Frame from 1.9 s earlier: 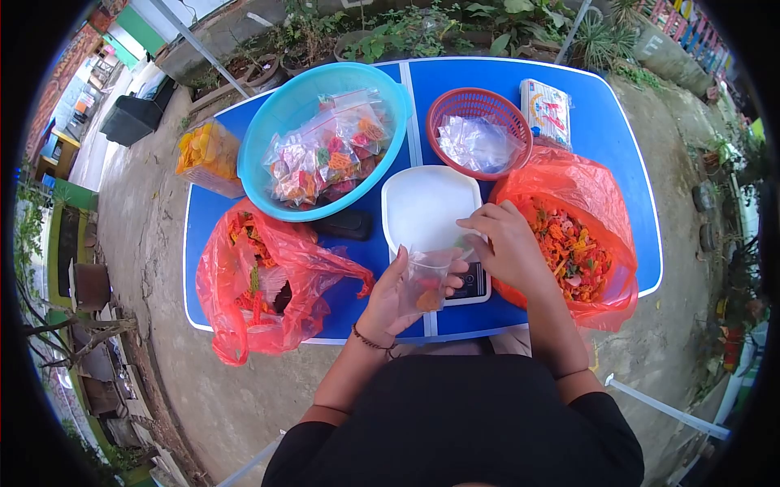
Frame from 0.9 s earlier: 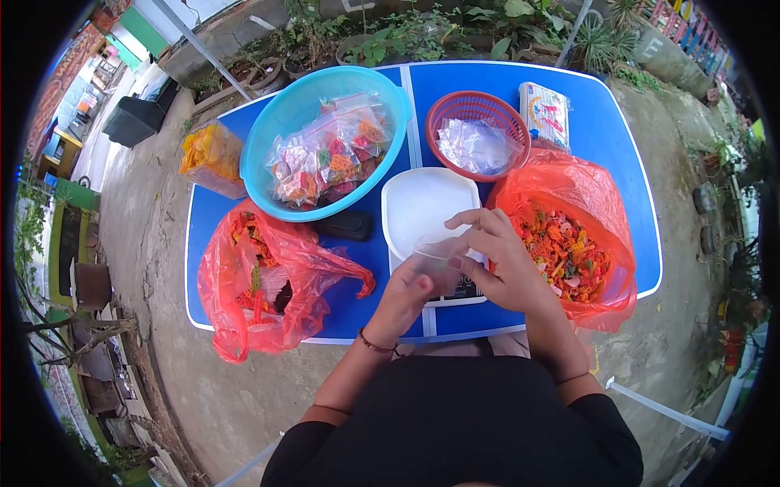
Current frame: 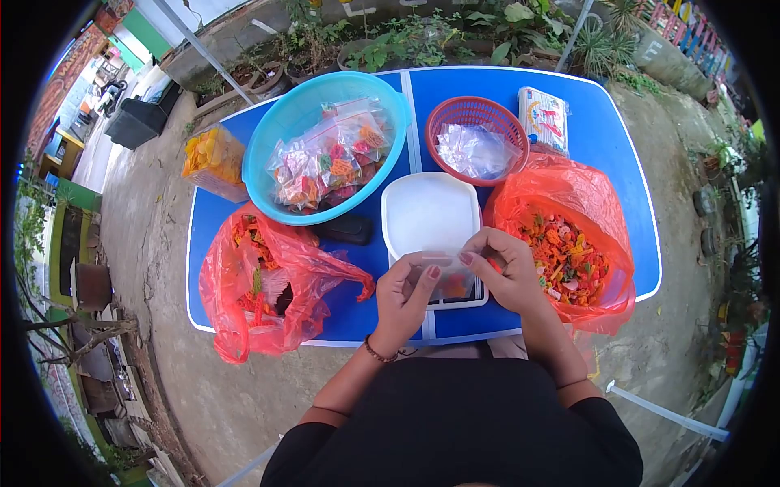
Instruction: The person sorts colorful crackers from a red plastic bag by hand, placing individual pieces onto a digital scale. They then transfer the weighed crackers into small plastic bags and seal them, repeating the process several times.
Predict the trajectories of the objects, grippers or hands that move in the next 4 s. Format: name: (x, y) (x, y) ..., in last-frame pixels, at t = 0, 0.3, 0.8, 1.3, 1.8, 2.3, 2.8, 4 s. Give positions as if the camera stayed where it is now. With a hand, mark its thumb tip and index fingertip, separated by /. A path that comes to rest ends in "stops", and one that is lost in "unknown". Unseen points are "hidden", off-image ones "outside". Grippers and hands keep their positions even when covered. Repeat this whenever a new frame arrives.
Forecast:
small clear zip bag with mixed-color crackers: (447, 276) (449, 291) (449, 280) (451, 279) (446, 285) (445, 280) (444, 285) (377, 173)
green cracker: hidden (441, 291) (441, 282) hidden hidden hidden hidden (366, 189)
left hand: (436, 269)/(442, 258) (428, 267)/(434, 264) (426, 262)/(430, 262) (432, 268)/(432, 267) (445, 275)/(443, 276) (430, 268)/(430, 266) (441, 275)/(438, 273) (368, 223)/(361, 202)
right hand: (462, 260)/(463, 257) (465, 267)/(471, 267) (475, 264)/(478, 264) (472, 269)/(474, 268) (463, 279)/(465, 273) (464, 269)/(468, 269) (457, 280)/(460, 277) (399, 210)/(395, 192)

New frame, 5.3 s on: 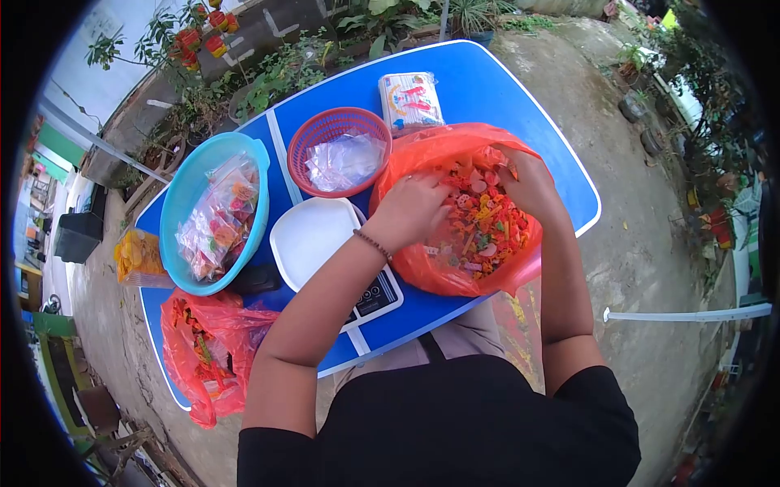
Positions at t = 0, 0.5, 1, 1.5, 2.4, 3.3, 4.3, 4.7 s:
left hand: (443, 210)/(449, 190) (424, 193)/(416, 176) (436, 243)/(428, 221) (432, 254)/(429, 236) (435, 243)/(436, 226) (442, 234)/(438, 222) (443, 275)/(444, 259) (436, 266)/(439, 247)
right hand: (506, 172)/(493, 147) (467, 166)/(455, 148) (492, 219)/(480, 210) (477, 236)/(469, 222) (460, 223)/(460, 208) (460, 231)/(456, 223) (485, 262)/(480, 241) (486, 286)/(476, 272)

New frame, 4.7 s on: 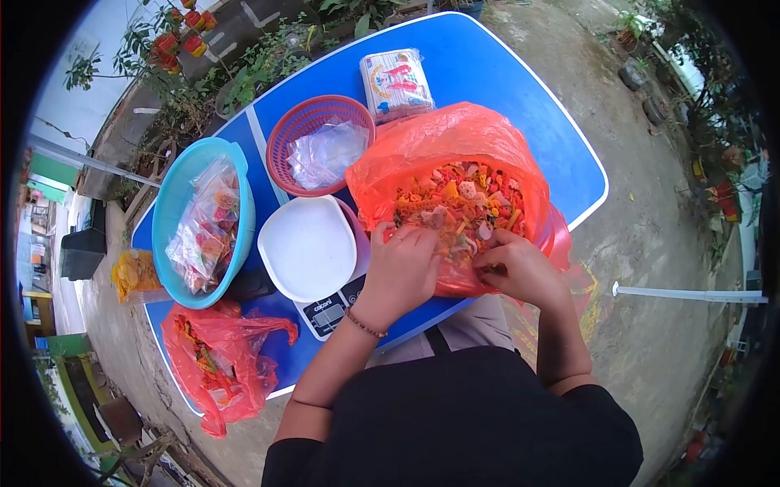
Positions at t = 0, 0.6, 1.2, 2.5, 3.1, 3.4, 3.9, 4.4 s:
large red plastic bag of crackers: (452, 198) (455, 199) (458, 184) (457, 203) stops
bright orange cracker: hidden hidden hidden hidden hidden (408, 258) (301, 257) (296, 258)
pale orange cracker: hidden hidden hidden hidden (454, 263) (411, 262) (305, 260) (306, 257)
yellow cracker: hidden hidden hidden hidden hidden (430, 255) (323, 261) (321, 231)
left hand: (432, 261)/(433, 242) (425, 292)/(423, 284) (420, 240)/(419, 226) (444, 262)/(443, 248) (443, 267)/(448, 256) (392, 262)/(397, 248) (293, 258)/(295, 249) (296, 258)/(293, 253)
right hand: (487, 279)/(476, 264) (489, 240)/(484, 211) (520, 240)/(521, 227) (483, 247)/(481, 232) (460, 260)/(467, 246) (434, 266)/(425, 247) (342, 258)/(328, 248) (336, 233)/(326, 222)

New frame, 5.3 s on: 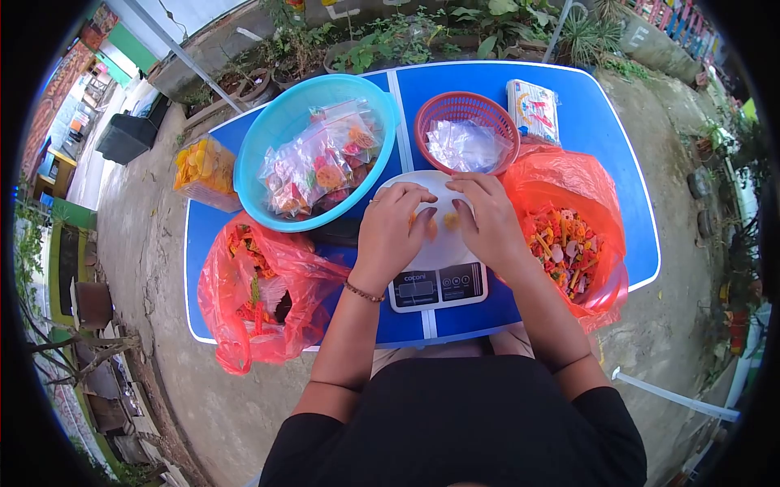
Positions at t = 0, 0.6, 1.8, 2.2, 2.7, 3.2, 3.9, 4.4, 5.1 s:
pale orange cracker: (430, 229) (430, 229) (430, 229) (430, 229) (430, 229) (430, 229) (429, 228) (416, 266) hidden
small clear zip bag: hidden hidden (438, 250) (423, 294) (426, 300) (418, 304) (403, 288) stops
left hand: (425, 214)/(430, 201) (442, 163)/(450, 147) (427, 248)/(427, 241) (435, 282)/(425, 272) (440, 314)/(445, 291) (439, 325)/(440, 289) (427, 302)/(402, 257) (426, 289)/(397, 252) (423, 285)/(391, 251)
right hand: (464, 204)/(453, 185) (453, 162)/(451, 153) (461, 246)/(461, 229) (451, 291)/(438, 278) (454, 315)/(441, 304) (453, 341)/(436, 317) (438, 232)/(430, 210) (430, 263)/(429, 248) (421, 241)/(419, 231)

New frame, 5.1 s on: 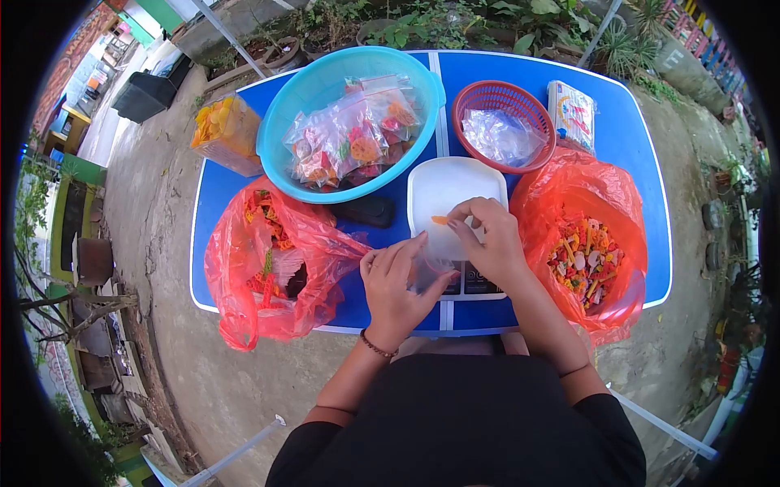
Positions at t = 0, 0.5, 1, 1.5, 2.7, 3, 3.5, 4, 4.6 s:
bright orange cracker: (441, 220) (457, 223) (455, 248) hidden hidden hidden hidden hidden hidden
yellow cracker: (486, 213) (486, 213) (486, 213) (484, 212) (463, 268) (465, 279) (464, 274) (466, 286) hidden
small clear zip bag: (430, 270) (433, 268) (440, 270) (443, 272) (462, 278) (467, 282) (467, 275) (467, 283) (473, 283)
left hand: (450, 275)/(423, 236) (451, 271)/(426, 231) (456, 272)/(434, 231) (463, 278)/(439, 235) (465, 286)/(465, 261) (455, 271)/(469, 268) (459, 269)/(469, 257) (455, 264)/(467, 265) (461, 270)/(465, 272)
right hand: (454, 230)/(453, 218) (461, 232)/(462, 215) (462, 243)/(462, 234) (495, 220)/(492, 204) (480, 267)/(476, 254) (478, 279)/(474, 263) (485, 261)/(486, 247) (488, 264)/(491, 266) (485, 273)/(487, 272)

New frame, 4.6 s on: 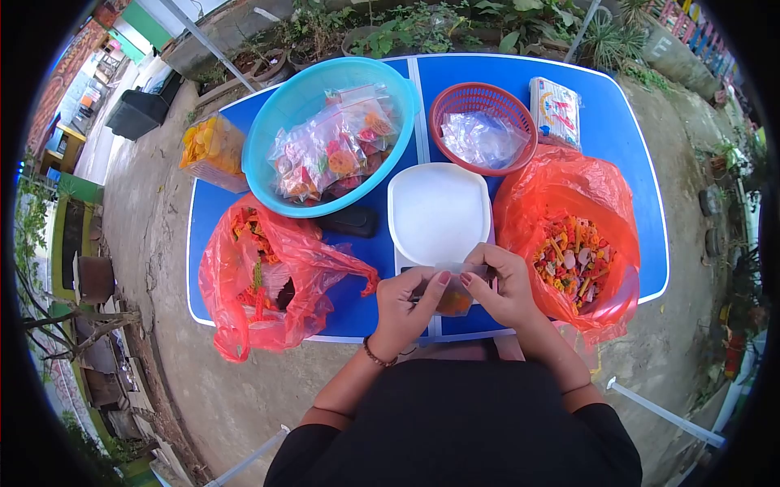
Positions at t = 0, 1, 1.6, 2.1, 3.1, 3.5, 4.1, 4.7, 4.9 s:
small clear zip bag: (453, 290) (452, 292) (438, 256) (348, 138) (366, 133) stops
left hand: (441, 277)/(446, 278) (442, 281)/(443, 285) (423, 271)/(413, 248) (358, 197)/(345, 162) (490, 238)/(499, 200) (549, 285)/(555, 262) (544, 275)/(559, 231) (541, 273)/(534, 262) (535, 266)/(529, 254)
right hand: (465, 279)/(468, 278) (467, 281)/(474, 281) (449, 275)/(466, 253) (369, 182)/(361, 145) (535, 239)/(544, 226) (581, 287)/(593, 264) (560, 282)/(555, 260) (574, 236)/(572, 215) (572, 247)/(570, 235)

